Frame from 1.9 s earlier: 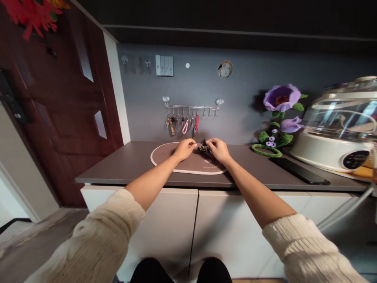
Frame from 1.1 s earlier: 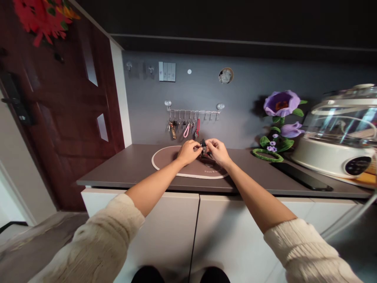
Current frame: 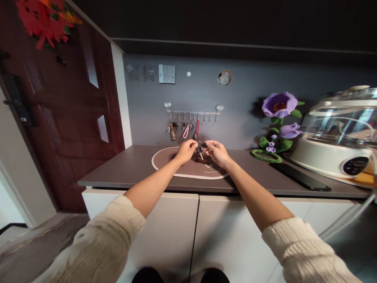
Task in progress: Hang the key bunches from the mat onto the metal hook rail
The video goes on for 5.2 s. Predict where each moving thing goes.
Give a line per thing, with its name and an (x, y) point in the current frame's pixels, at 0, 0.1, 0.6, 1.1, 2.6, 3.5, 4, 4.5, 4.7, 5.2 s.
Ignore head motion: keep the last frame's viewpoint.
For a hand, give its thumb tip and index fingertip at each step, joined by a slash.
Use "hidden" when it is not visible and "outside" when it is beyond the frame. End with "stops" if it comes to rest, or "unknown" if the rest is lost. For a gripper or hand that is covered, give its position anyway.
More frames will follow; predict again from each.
key bunch with dark leather fob: (200, 150) (200, 151) (198, 147) (200, 149) (206, 130) (206, 130) (205, 132) stops
left hand: (197, 144)/(199, 145) (197, 145)/(199, 146) (195, 142)/(195, 144) (197, 144)/(196, 145) (193, 145)/(193, 150) stops
right hand: (206, 142)/(205, 143) (205, 143)/(205, 144) (202, 146)/(203, 146) (205, 144)/(205, 146) (209, 117)/(208, 119) (209, 119)/(207, 120) (209, 124)/(207, 119) (210, 124)/(208, 121) (211, 124)/(209, 120) (210, 130)/(210, 128)

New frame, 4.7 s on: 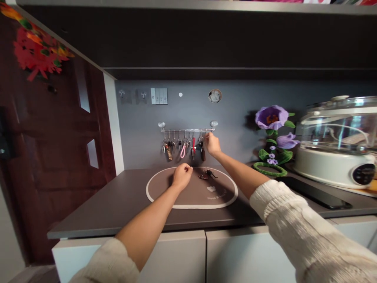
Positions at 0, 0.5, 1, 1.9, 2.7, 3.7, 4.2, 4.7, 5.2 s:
black-headed keys on a ring: (211, 174) (211, 174) (211, 174) (208, 171) (211, 170) (214, 151) (211, 140) (207, 142) (207, 145)
right hand: (207, 140)/(204, 136) (207, 147)/(206, 144) (211, 165)/(211, 166) (208, 168)/(207, 169) (211, 161)/(210, 162) (215, 144)/(213, 145) (213, 136)/(211, 135) (210, 138)/(208, 137) (211, 143)/(209, 142)

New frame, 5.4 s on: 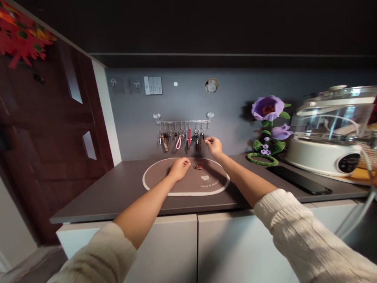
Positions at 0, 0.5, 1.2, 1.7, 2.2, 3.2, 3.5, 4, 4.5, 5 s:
key with red tag: (199, 167) (200, 167) (197, 165) (200, 162) (199, 162) (198, 162) (198, 163) (201, 158) (209, 137) (210, 133)
left hand: (189, 164)/(191, 165) (189, 165)/(190, 165) (190, 167)/(192, 164) (199, 166)/(199, 161) (197, 160)/(198, 159) (195, 155)/(196, 157) (196, 154)/(197, 156) (195, 154)/(196, 158) (198, 158)/(198, 163) (198, 159)/(198, 163)
right hand: (206, 141)/(204, 141) (199, 168)/(197, 165) (199, 164)/(195, 165) (201, 159)/(199, 164) (200, 155)/(200, 160) (198, 158)/(199, 158) (198, 157)/(199, 158) (202, 153)/(203, 156) (209, 133)/(211, 135) (212, 129)/(211, 129)

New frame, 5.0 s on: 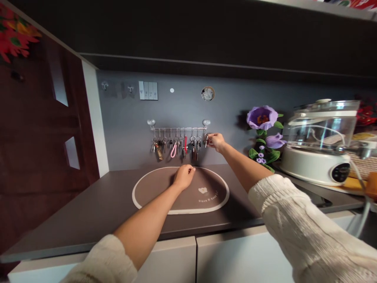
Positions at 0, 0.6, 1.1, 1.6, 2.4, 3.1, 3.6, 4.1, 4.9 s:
key bunch with dark leather fob: (194, 149) (194, 149) (194, 149) (194, 149) (194, 149) (194, 149) (190, 150) (197, 137) (194, 131)
key with red tag: (207, 141) (206, 144) (207, 144) (207, 144) (207, 144) (204, 142) (202, 141) (205, 126) hidden
key bunch with red strap: (186, 144) (186, 144) (186, 144) (186, 144) (186, 144) (186, 144) (186, 144) (191, 135) (190, 131)
key bunch with tan fob: (159, 153) (159, 153) (159, 153) (159, 153) (159, 153) (159, 152) (170, 146) (166, 130) (170, 174)
small silver key bunch: (154, 148) (154, 148) (154, 148) (154, 148) (154, 148) (153, 143) (159, 142) (155, 123) (165, 157)
left hand: (194, 168)/(195, 173) (193, 168)/(193, 173) (187, 163)/(187, 164) (175, 189)/(160, 155) (169, 191)/(149, 167) (165, 142)/(155, 140) (169, 137)/(163, 139) (167, 124)/(161, 122) (173, 183)/(174, 174)
right hand: (208, 137)/(208, 136) (205, 139)/(207, 141) (206, 157)/(205, 155) (198, 175)/(205, 150) (197, 186)/(202, 162) (198, 141)/(208, 138) (192, 139)/(202, 137) (197, 126)/(206, 122) (196, 118)/(202, 117)

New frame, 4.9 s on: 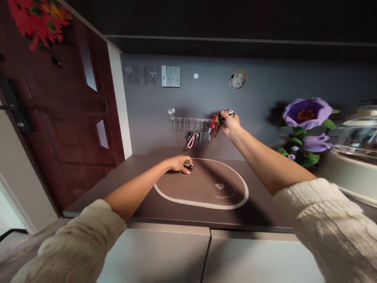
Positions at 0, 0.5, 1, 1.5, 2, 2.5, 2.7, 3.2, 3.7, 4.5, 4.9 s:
key bunch with dark leather fob: (218, 126) (221, 146) (220, 172) stops
key bunch with pink loop strap: (191, 141) (192, 141) (193, 144) (197, 135) (197, 172) stops
key bunch with red strap: (213, 125) (212, 146) (202, 168) (202, 168) hidden hidden hidden hidden hidden hidden hidden
small silver key bunch: (184, 149) (189, 173) (189, 173) (189, 173) (189, 173) hidden hidden hidden hidden hidden hidden
dark key bunch: (189, 135) (189, 135) (192, 135) (196, 125) hidden hidden hidden hidden hidden hidden hidden
left hand: (190, 175)/(191, 166) (198, 140)/(189, 133) (199, 137)/(196, 134) (202, 129)/(200, 127) (197, 158)/(192, 158) (173, 151)/(170, 171) (170, 152)/(168, 172) (175, 150)/(169, 167) (181, 153)/(182, 154) (184, 170)/(186, 168) (184, 169)/(185, 170)
right hand: (221, 110)/(227, 110) (214, 134)/(217, 132) (199, 140)/(203, 137) (201, 126)/(201, 125) (200, 163)/(199, 161) (215, 154)/(218, 175) (218, 156)/(220, 177) (213, 151)/(216, 170) (196, 148)/(195, 151) (194, 158)/(192, 159) (194, 159)/(192, 159)

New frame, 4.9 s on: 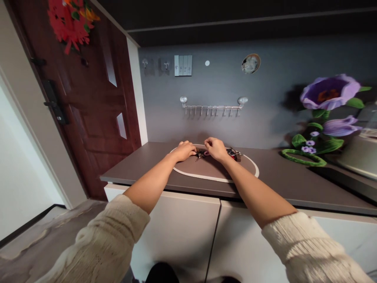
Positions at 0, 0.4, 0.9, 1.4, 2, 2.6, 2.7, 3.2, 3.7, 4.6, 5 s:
small black-headed key bunch: (198, 155) (196, 151) (198, 149) (197, 146) (199, 148) (198, 146) (198, 145) (196, 138) (188, 120) stops
left hand: (196, 153)/(197, 154) (194, 147)/(194, 152) (194, 139)/(195, 144) (196, 138)/(197, 144) (197, 144)/(198, 145) (197, 140)/(197, 141) (197, 140)/(197, 141) (193, 135)/(194, 136) (182, 136)/(185, 138) stops
right hand: (206, 144)/(204, 144) (205, 144)/(203, 145) (201, 144)/(201, 145) (200, 144)/(200, 145) (202, 142)/(202, 143) (200, 141)/(201, 143) (200, 140)/(201, 143) (198, 134)/(199, 136) (191, 117)/(190, 119) (189, 117)/(188, 118) (193, 119)/(192, 119)

